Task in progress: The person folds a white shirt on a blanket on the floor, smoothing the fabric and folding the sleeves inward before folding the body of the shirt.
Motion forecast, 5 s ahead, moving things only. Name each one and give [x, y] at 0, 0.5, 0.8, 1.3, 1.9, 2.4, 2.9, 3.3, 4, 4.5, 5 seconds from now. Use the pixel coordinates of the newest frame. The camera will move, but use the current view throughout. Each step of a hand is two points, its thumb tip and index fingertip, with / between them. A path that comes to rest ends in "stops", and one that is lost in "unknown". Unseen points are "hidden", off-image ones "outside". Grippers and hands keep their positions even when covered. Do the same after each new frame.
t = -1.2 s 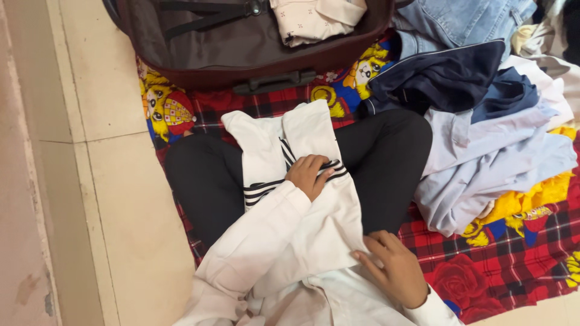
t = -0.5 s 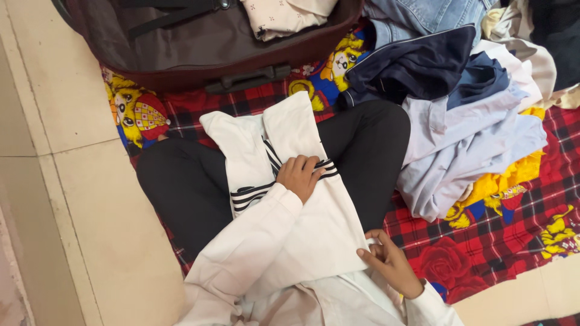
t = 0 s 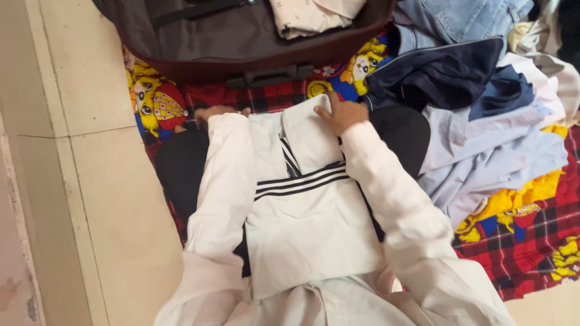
white T-shirt with black lettering and stripes: [304, 195] [306, 184] [298, 179] [300, 182] [291, 120] [289, 133] [301, 131] [320, 186] [280, 157] [230, 188] [224, 181]
left hand: [259, 100]/[239, 96] [270, 101]/[248, 91] [238, 195]/[256, 170] [248, 210]/[272, 191] [250, 129]/[235, 140] [254, 136]/[250, 117] [243, 152]/[237, 131] [248, 205]/[227, 179] [227, 137]/[201, 117] [169, 172]/[139, 172] [139, 149]/[135, 162]
right hand: [318, 115]/[328, 99] [330, 102]/[333, 69] [371, 176]/[361, 161] [355, 196]/[329, 184] [347, 124]/[343, 117] [330, 153]/[335, 128] [369, 146]/[372, 122] [398, 169]/[407, 134] [322, 131]/[335, 95] [269, 146]/[273, 130] [266, 112]/[273, 115]

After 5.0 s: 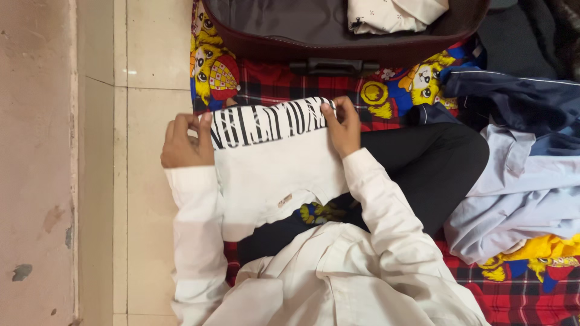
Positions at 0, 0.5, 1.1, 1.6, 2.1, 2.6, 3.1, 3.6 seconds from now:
white T-shirt with black lettering and stripes: [272, 165] [269, 162] [265, 159] [278, 164] [270, 165] [262, 160] [284, 162] [304, 170]
left hand: [208, 116]/[200, 128] [221, 130]/[196, 121] [189, 117]/[184, 100] [218, 169]/[201, 163] [210, 153]/[208, 148] [198, 183]/[163, 167] [280, 112]/[247, 95] [297, 145]/[278, 133]
right hand: [324, 106]/[329, 111] [318, 116]/[328, 93] [304, 110]/[301, 119] [345, 113]/[336, 108] [319, 145]/[312, 130] [301, 119]/[306, 81] [309, 189]/[300, 191] [316, 195]/[314, 170]

